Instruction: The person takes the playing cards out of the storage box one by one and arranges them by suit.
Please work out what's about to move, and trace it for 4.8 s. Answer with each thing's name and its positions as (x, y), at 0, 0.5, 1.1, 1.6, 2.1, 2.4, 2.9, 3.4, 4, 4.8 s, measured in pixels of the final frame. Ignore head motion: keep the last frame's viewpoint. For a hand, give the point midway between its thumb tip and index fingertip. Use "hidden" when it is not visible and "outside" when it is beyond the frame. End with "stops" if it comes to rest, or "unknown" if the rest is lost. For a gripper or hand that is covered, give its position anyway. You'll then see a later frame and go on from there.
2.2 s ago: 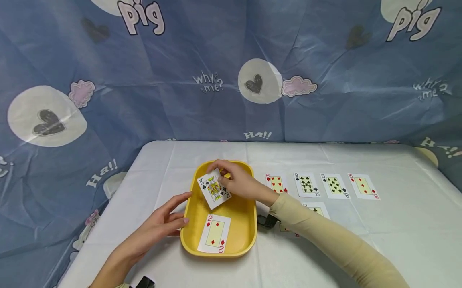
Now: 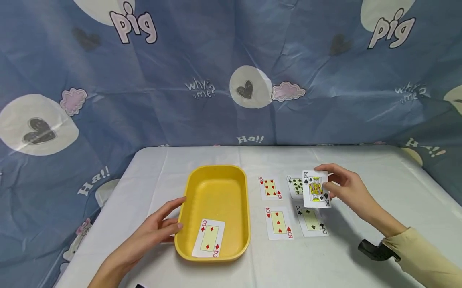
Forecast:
king of spades card: (316, 189) (344, 214) (341, 220) stops
right hand: (314, 177) (336, 202) (334, 209) (321, 192) (275, 193) (248, 198) (208, 214) (203, 225) (199, 222) (201, 228)

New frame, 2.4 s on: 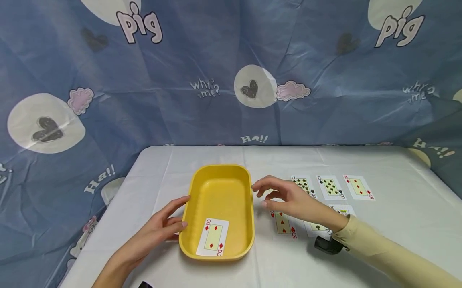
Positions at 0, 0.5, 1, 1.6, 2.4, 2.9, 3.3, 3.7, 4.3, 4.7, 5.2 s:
two of diamonds card: (212, 237) (212, 237) (212, 237) (212, 234) (211, 234) (212, 234) (211, 216) (210, 195) (229, 184) (256, 182) (294, 181)
right hand: (253, 197) (212, 213) (207, 224) (203, 221) (205, 227) (205, 227) (201, 205) (204, 183) (226, 171) (253, 169) (290, 169)

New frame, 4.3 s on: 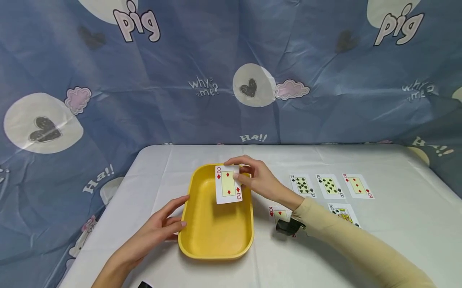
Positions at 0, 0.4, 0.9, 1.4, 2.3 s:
two of diamonds card: (228, 184) (255, 182) (293, 181) (334, 184) (376, 215)
right hand: (225, 171) (252, 168) (289, 168) (328, 171) (367, 203)

